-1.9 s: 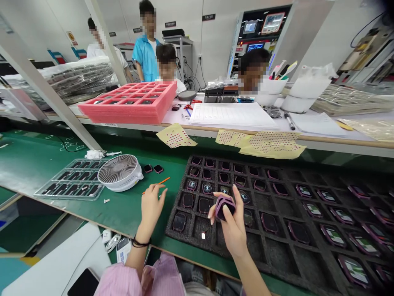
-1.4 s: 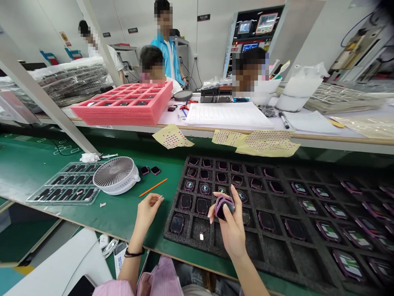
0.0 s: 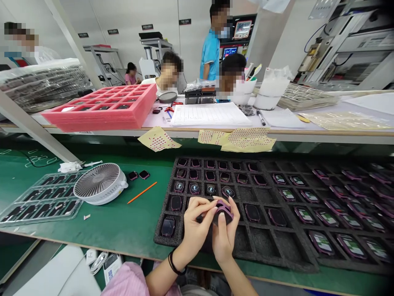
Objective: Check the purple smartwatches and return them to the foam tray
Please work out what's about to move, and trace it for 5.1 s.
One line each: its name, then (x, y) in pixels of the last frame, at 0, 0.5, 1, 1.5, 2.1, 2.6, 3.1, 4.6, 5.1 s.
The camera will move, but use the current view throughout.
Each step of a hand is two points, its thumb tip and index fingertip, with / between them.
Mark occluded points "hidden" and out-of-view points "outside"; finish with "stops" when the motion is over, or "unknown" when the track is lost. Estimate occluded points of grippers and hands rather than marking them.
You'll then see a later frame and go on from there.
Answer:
stacked purple smartwatches: (223, 210) (229, 213) (220, 206) (210, 211) (220, 182) (229, 178) stops
purple smartwatch: (194, 174) (194, 174) (194, 174) (194, 174) hidden hidden (196, 171) (204, 168) (205, 170)
left hand: (215, 209)/(219, 204) (220, 224)/(226, 207) (214, 217)/(218, 191) (213, 217)/(218, 202) (212, 188)/(212, 168) (198, 177)/(196, 169) (196, 176)/(197, 173) (206, 172)/(206, 159) (207, 172)/(207, 168)
right hand: (222, 213)/(230, 198) (229, 216)/(238, 200) (217, 204)/(230, 183) (213, 210)/(209, 190) (220, 187)/(216, 179) (227, 180)/(225, 174) stops

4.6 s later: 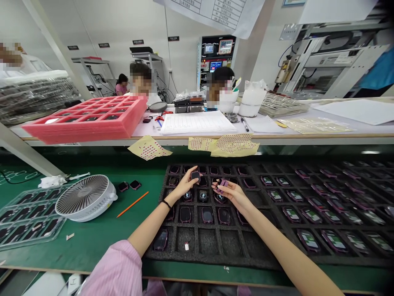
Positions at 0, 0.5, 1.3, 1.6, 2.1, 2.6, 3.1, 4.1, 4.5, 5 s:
stacked purple smartwatches: (221, 183) (221, 184) (220, 185) (221, 185) (222, 185) (223, 183) (235, 189) (235, 197) stops
left hand: (198, 179)/(198, 166) (199, 179)/(199, 175) (196, 175)/(196, 174) (193, 177)/(194, 171) (191, 177)/(193, 173) (191, 177)/(193, 173) (191, 177)/(193, 173) (190, 174)/(191, 170) (190, 171)/(190, 169) (196, 176)/(192, 171)
right hand: (218, 187)/(217, 182) (218, 187)/(217, 181) (219, 188)/(217, 181) (218, 188)/(216, 182) (219, 188)/(218, 181) (223, 184)/(220, 180) (233, 184)/(234, 182) (248, 182)/(247, 182) (227, 196)/(223, 187) (226, 192)/(221, 185)

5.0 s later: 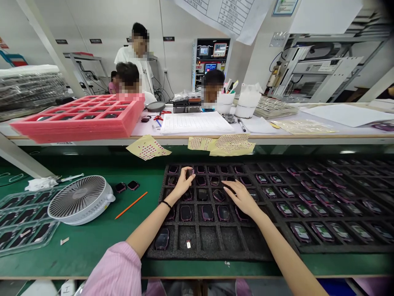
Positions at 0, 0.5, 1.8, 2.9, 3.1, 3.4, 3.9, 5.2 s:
orange pry stick: (131, 206) (131, 206) (131, 206) (141, 198) (138, 203) (152, 190) (133, 193) (156, 183)
purple smartwatch: (190, 173) (193, 174) (196, 177) (155, 190) stops
left hand: (195, 175)/(192, 170) (198, 177)/(196, 171) (200, 183)/(197, 170) (137, 206)/(140, 199) (133, 210)/(135, 207) (149, 194)/(152, 195) (131, 197)/(131, 195) (157, 187)/(159, 184)
right hand: (226, 190)/(220, 183) (220, 192)/(215, 186) (221, 193)/(216, 187) (218, 188)/(212, 184) (208, 187)/(202, 184) (199, 196)/(194, 197) (193, 217)/(185, 213) (169, 166)/(169, 164)

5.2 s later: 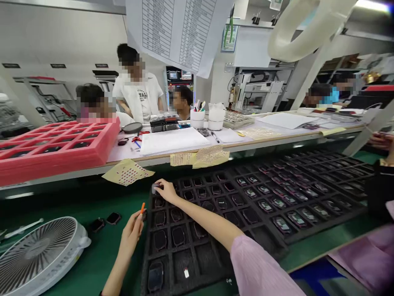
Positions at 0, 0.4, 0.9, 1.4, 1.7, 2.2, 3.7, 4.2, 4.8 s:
orange pry stick: (142, 210) (152, 219) (151, 222) (151, 221) (150, 224) (141, 223) (121, 233) (144, 224) (153, 219)
purple smartwatch: (156, 188) (161, 209) (159, 214) (160, 213) (159, 214) (157, 218) (159, 192) stops
purple smartwatch: (172, 189) (172, 189) (172, 189) (172, 189) (172, 189) (172, 189) (172, 188) (160, 200) (159, 211)
left hand: (143, 216)/(146, 211) (155, 218)/(158, 229) (155, 221)/(159, 232) (154, 222)/(158, 231) (155, 221)/(159, 232) (147, 221)/(153, 231) (134, 228)/(133, 235) (148, 223)/(151, 231) (157, 215)/(162, 227)
right hand: (154, 188)/(154, 186) (155, 204)/(157, 205) (152, 206)/(155, 208) (153, 205)/(157, 209) (152, 207)/(156, 209) (150, 210)/(155, 214) (169, 189)/(172, 188) (154, 193)/(158, 197) (152, 202)/(157, 206)

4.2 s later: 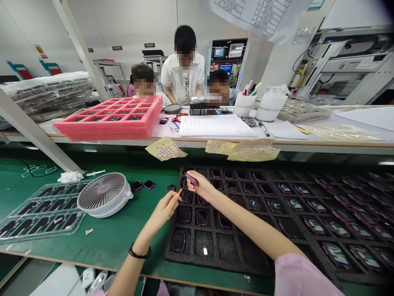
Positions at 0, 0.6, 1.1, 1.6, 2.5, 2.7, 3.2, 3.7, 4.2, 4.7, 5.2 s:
orange pry stick: (179, 194) (188, 193) (181, 189) (154, 194) (170, 197) (178, 197) (200, 192) (199, 193) (202, 194) (189, 192) (177, 186)
purple smartwatch: (191, 178) (192, 188) (191, 187) (199, 168) (202, 172) stops
purple smartwatch: (216, 173) (216, 173) (216, 173) (216, 173) (216, 172) (216, 170) (204, 188) (204, 189) (206, 192) (197, 196) (185, 192)
left hand: (179, 195)/(180, 202) (189, 191)/(190, 202) (182, 188)/(184, 199) (164, 193)/(159, 204) (169, 199)/(172, 202) (178, 199)/(182, 201) (200, 195)/(202, 206) (200, 195)/(201, 207) (202, 195)/(204, 208) (197, 191)/(192, 202) (181, 187)/(179, 198)
right hand: (187, 171)/(188, 175) (185, 178)/(188, 183) (184, 177)/(189, 185) (197, 163)/(197, 163) (210, 171)/(213, 171) (209, 169)/(214, 169) (199, 178)/(200, 183) (198, 179)/(201, 185) (200, 181)/(203, 190) (193, 186)/(193, 187) (183, 184)/(184, 183)

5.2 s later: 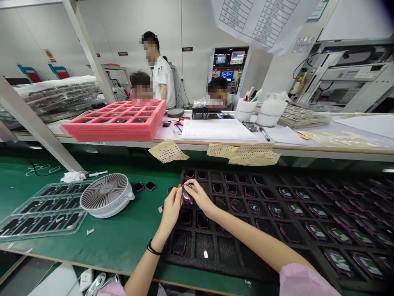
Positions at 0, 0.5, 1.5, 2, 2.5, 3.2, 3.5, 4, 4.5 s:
orange pry stick: (179, 187) (159, 208) (195, 196) (206, 196) (206, 197) (197, 195) (181, 202) (159, 209) (167, 202)
purple smartwatch: (187, 193) (215, 172) (216, 174) stops
purple smartwatch: (229, 178) (225, 179) (216, 182) (212, 193) (212, 195) (208, 200) (207, 190) (228, 175) (230, 178)
left hand: (182, 189)/(181, 199) (161, 206)/(159, 216) (194, 198)/(198, 204) (206, 198)/(205, 212) (207, 198)/(206, 212) (204, 195)/(200, 205) (185, 191)/(183, 201) (164, 207)/(161, 218) (168, 204)/(168, 212)
right hand: (185, 186)/(186, 185) (213, 168)/(213, 168) (216, 175)/(215, 173) (207, 184)/(207, 189) (206, 185)/(208, 193) (203, 190)/(202, 191) (209, 181)/(208, 181) (227, 172)/(227, 173) (236, 169)/(241, 172)

